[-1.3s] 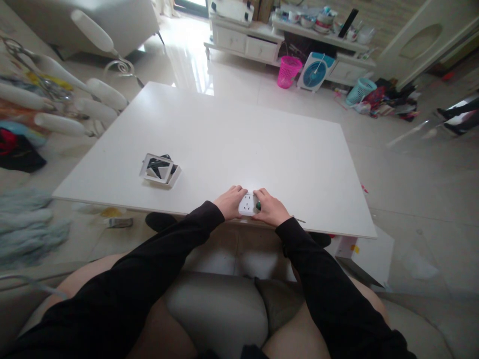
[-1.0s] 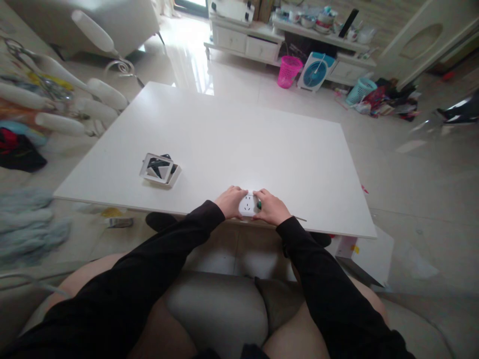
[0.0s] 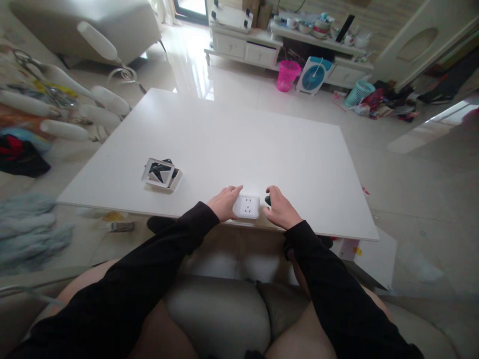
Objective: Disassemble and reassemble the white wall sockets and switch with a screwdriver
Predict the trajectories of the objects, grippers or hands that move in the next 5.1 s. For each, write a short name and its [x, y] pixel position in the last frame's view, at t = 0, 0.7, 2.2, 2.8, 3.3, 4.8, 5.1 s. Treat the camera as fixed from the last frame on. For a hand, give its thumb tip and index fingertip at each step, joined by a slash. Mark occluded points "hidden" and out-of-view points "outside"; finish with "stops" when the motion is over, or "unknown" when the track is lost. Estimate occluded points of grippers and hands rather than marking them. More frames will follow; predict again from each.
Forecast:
white wall socket with box: [249, 206] hidden [249, 200] [249, 183] [251, 182] [250, 202] [255, 210]
green-handled screwdriver: [269, 201] [263, 199] [212, 189] stops
left hand: [236, 218]/[243, 187] [267, 202]/[263, 199] [248, 202]/[243, 198] [251, 185]/[240, 181] [253, 194]/[242, 180] [252, 195]/[260, 185] [260, 198]/[266, 194]
right hand: [266, 206]/[262, 193] [263, 186]/[274, 185] [249, 210]/[254, 198] [241, 201]/[263, 173] [243, 203]/[269, 174] [250, 206]/[260, 200] [259, 208]/[266, 209]

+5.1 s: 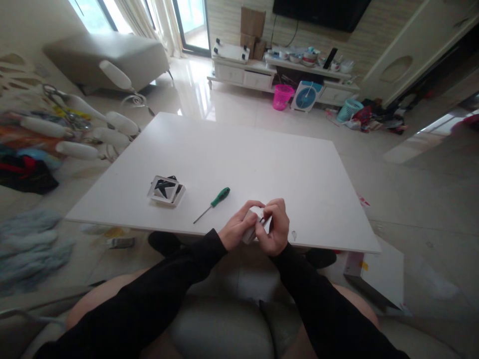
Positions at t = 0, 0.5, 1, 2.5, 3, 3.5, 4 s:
white wall socket with box: [254, 223] [255, 229] [251, 212] [252, 225] [252, 229] [249, 230] [249, 234]
left hand: [258, 212]/[264, 208] [258, 212]/[265, 213] [244, 197]/[251, 198] [247, 206]/[257, 206] [247, 208]/[257, 211] [247, 209]/[255, 213] [251, 212]/[258, 217]
right hand: [258, 221]/[264, 223] [263, 211]/[268, 225] [251, 209]/[260, 197] [260, 205]/[266, 214] [264, 203]/[264, 217] [262, 205]/[261, 219] [260, 207]/[263, 222]

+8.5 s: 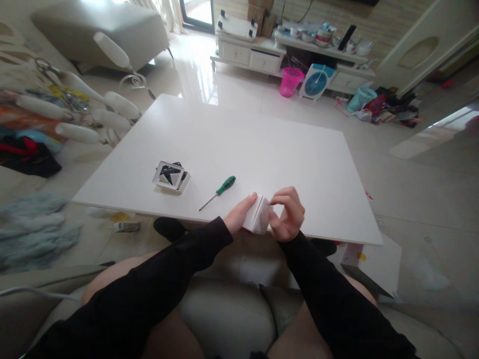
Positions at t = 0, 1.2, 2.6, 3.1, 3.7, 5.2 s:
white wall socket with box: [258, 214] [265, 233] [261, 210] [254, 201] [251, 201] [309, 175]
left hand: [257, 193]/[263, 201] [276, 219]/[276, 209] [264, 194]/[269, 196] [254, 177]/[262, 189] [259, 187]/[262, 192] [248, 167]/[241, 162]
right hand: [267, 212]/[267, 210] [274, 216]/[278, 224] [263, 190]/[265, 185] [252, 223]/[257, 185] [252, 225]/[253, 185] [304, 179]/[319, 177]

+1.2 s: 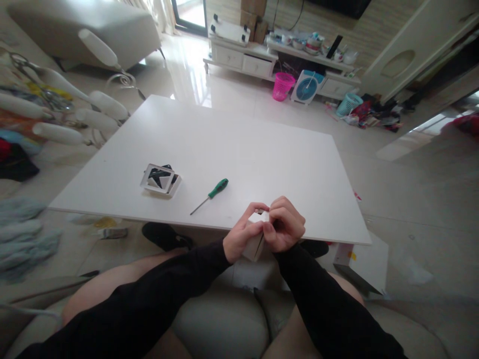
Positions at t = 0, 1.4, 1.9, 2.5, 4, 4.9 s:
white wall socket with box: [256, 237] [253, 213] [245, 204] [243, 204] [301, 177] [313, 178]
left hand: [267, 222]/[267, 212] [256, 197]/[261, 199] [246, 180]/[254, 192] [251, 190]/[254, 194] [240, 170]/[232, 164] [233, 175]/[232, 173]
right hand: [265, 220]/[269, 227] [255, 194]/[257, 188] [243, 227]/[249, 188] [244, 229]/[244, 188] [296, 181]/[310, 179] [242, 174]/[250, 157]

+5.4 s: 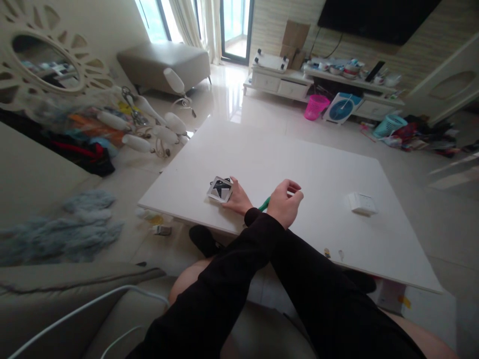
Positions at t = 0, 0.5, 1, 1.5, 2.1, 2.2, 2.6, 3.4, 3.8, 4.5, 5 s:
white square switch frame: [219, 188] [267, 191] [297, 218] [303, 218] [313, 214] [317, 212] [347, 212] [342, 230] stops
black switch module: [222, 185] [268, 186] [299, 214] [303, 214] [305, 212] [308, 212] [306, 212] [306, 209] [302, 195] [292, 192] [293, 194]
white open mounting box: [222, 196] [264, 200] [297, 226] [300, 223] stops
white switch rocker plate: hidden hidden hidden hidden hidden hidden [305, 224] [305, 224] [301, 222] [306, 205] [336, 229]
left hand: [300, 193]/[300, 192] [302, 195]/[300, 193] [293, 201]/[292, 203] [289, 223]/[289, 221] [295, 214]/[299, 215] [301, 210]/[304, 210] [310, 210]/[307, 202] [300, 206]/[305, 201] [295, 195]/[298, 188] [287, 192]/[289, 183] [287, 193]/[289, 187]
right hand: [221, 205]/[229, 177] [278, 213]/[283, 187] [300, 234]/[303, 206] [316, 242]/[315, 223] [324, 227]/[315, 209] [327, 223]/[319, 211] [345, 213]/[346, 212] [313, 225]/[309, 218] [297, 230]/[296, 219] [304, 208]/[303, 205] [342, 223]/[340, 221]

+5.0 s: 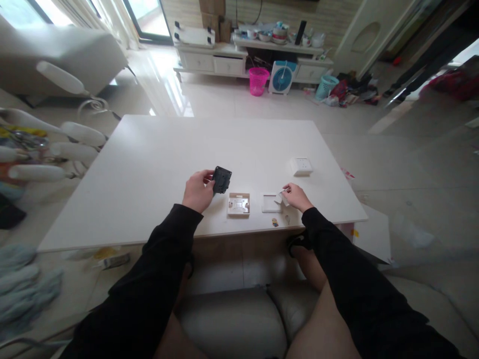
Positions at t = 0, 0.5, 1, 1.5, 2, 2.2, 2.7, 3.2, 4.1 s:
white switch rocker plate: [281, 198] [273, 201] [271, 200] stops
right hand: [284, 192]/[283, 190] [275, 199]/[272, 200] [280, 200]/[275, 200] [296, 189]/[292, 188] [287, 194]/[285, 196] [286, 201]/[282, 203] [270, 204]/[269, 197] [268, 201]/[271, 199] [271, 200]/[271, 196]

